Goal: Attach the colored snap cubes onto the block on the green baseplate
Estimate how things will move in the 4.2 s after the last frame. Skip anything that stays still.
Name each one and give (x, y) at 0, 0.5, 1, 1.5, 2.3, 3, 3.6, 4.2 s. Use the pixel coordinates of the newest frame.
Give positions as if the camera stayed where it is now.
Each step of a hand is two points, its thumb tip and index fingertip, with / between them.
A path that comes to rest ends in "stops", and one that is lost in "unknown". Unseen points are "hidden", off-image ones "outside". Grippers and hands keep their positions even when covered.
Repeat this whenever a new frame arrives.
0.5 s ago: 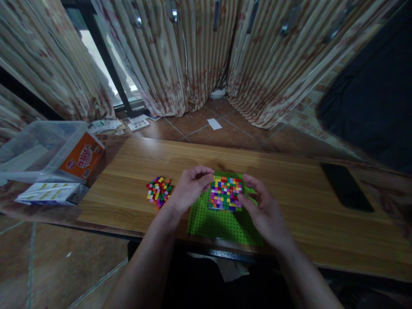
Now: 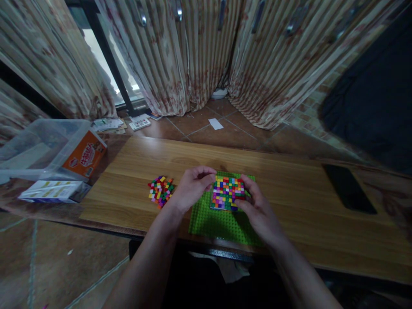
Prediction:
orange snap cube: hidden hidden hidden hidden hidden (227, 190) (229, 193) (246, 186)
left hand: (218, 177)/(218, 177) (218, 178)/(218, 177) (218, 177)/(218, 176) (218, 176)/(218, 176) (227, 183)/(224, 176) (230, 185)/(230, 182) (233, 193)/(232, 183) (234, 216)/(239, 178)
right hand: (235, 198)/(239, 176) (235, 199)/(239, 176) (235, 199)/(238, 176) (234, 199)/(237, 175) (235, 193)/(234, 184) (230, 195)/(227, 191) (228, 196)/(225, 192) (247, 189)/(243, 185)

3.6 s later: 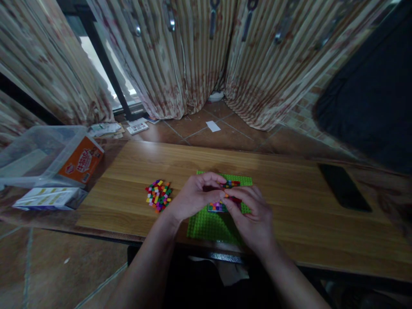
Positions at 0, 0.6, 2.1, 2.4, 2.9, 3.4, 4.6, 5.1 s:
orange snap cube: (226, 196) (242, 188) (232, 195) (232, 196) hidden hidden hidden hidden
left hand: (230, 195)/(229, 186) (232, 218)/(235, 180) (218, 207)/(233, 182) (219, 207)/(233, 182) (220, 207)/(234, 180) (217, 178)/(215, 167) (214, 172)/(215, 167) (158, 158)/(158, 157)
right hand: (225, 198)/(222, 194) (244, 191)/(240, 187) (230, 199)/(233, 194) (230, 199)/(235, 194) (235, 195)/(239, 193) (233, 181)/(232, 174) (238, 176)/(234, 173) (188, 217)/(184, 217)

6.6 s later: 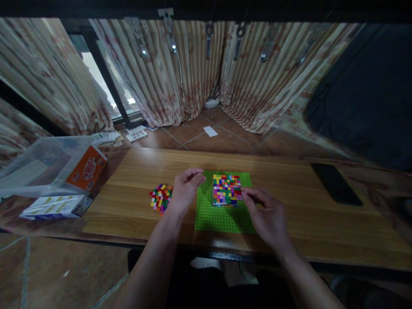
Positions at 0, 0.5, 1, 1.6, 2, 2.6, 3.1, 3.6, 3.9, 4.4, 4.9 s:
pink snap cube: hidden hidden hidden hidden hidden hidden hidden hidden hidden (174, 212) (201, 202)
left hand: (205, 175)/(204, 173) (210, 176)/(209, 174) (210, 176)/(210, 175) (214, 179)/(214, 177) (220, 187)/(216, 179) (218, 184)/(216, 180) (196, 171)/(195, 169) (175, 166)/(172, 164) (173, 167)/(171, 165) (171, 167)/(169, 166) (182, 170)/(179, 168)
right hand: (245, 195)/(240, 192) (240, 196)/(237, 193) (241, 195)/(240, 190) (240, 192)/(240, 190) (240, 191)/(240, 188) (245, 189)/(241, 188) (212, 213)/(205, 214) (187, 218)/(182, 216) (171, 220)/(176, 214) (175, 215)/(176, 218) (204, 204)/(203, 208)

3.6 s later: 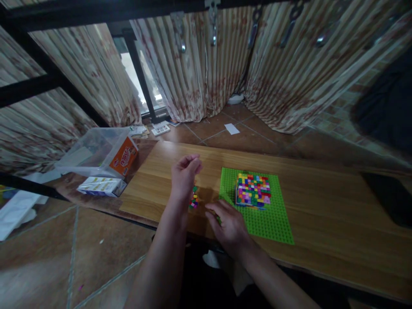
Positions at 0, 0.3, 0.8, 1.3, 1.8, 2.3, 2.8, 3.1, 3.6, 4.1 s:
pink snap cube: hidden hidden (196, 204) (227, 198) (271, 196) (271, 198) (274, 195) (270, 193) hidden hidden
left hand: (202, 159)/(199, 158) (201, 160)/(198, 159) (199, 160)/(196, 159) (209, 164)/(205, 162) (222, 168)/(222, 166) (226, 169)/(224, 167) (225, 169)/(225, 167) (226, 169)/(225, 168) (227, 170)/(226, 168) (201, 156)/(200, 156)
right hand: (209, 212)/(204, 209) (193, 210)/(198, 206) (197, 206)/(198, 210) (230, 200)/(229, 204) (273, 198)/(274, 204) (271, 199)/(269, 200) (277, 196)/(270, 199) (273, 192)/(266, 198) (270, 192)/(265, 198) (266, 197)/(261, 200)

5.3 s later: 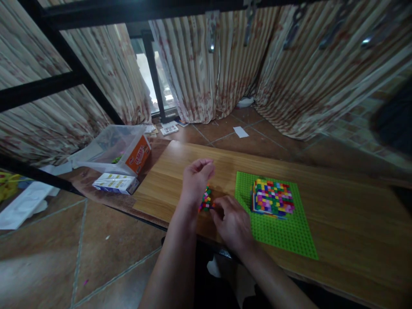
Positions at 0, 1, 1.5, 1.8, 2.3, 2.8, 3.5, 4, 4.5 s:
orange snap cube: hidden (274, 193) (283, 194) (294, 195) (274, 205) (274, 203) hidden hidden hidden
purple snap cube: hidden (270, 192) (278, 195) (268, 186) hidden hidden hidden hidden hidden
left hand: (218, 163)/(214, 163) (275, 197)/(272, 193) (284, 198)/(282, 199) (272, 189)/(268, 189) (259, 185)/(257, 189) (261, 188)/(259, 192) (262, 189)/(262, 193) stops
right hand: (214, 209)/(212, 207) (273, 197)/(274, 195) (283, 197)/(278, 197) (296, 200)/(290, 196) (278, 207)/(273, 207) (275, 205)/(273, 207) (277, 199)/(283, 188) (273, 201)/(279, 188) (273, 200)/(279, 187)

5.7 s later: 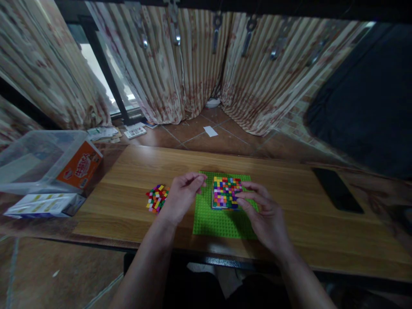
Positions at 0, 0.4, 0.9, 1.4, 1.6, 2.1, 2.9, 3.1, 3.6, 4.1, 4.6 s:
red snap cube: hidden hidden hidden hidden hidden hidden hidden hidden hidden (167, 211) (188, 196)
left hand: (209, 178)/(210, 183) (215, 187)/(217, 190) (215, 190)/(217, 191) (216, 192)/(216, 191) (215, 191)/(216, 192) (227, 196)/(214, 178) (158, 167)/(156, 163) (150, 169)/(148, 166) (151, 170)/(150, 167) (160, 170)/(159, 169) (190, 189)/(186, 201)
right hand: (239, 199)/(235, 198) (231, 202)/(229, 202) (230, 200)/(234, 199) (229, 200)/(235, 202) (234, 198)/(238, 200) (247, 186)/(243, 192) (180, 218)/(172, 218) (172, 216)/(164, 216) (165, 216)/(163, 216) (169, 210)/(167, 213) (190, 199)/(189, 197)

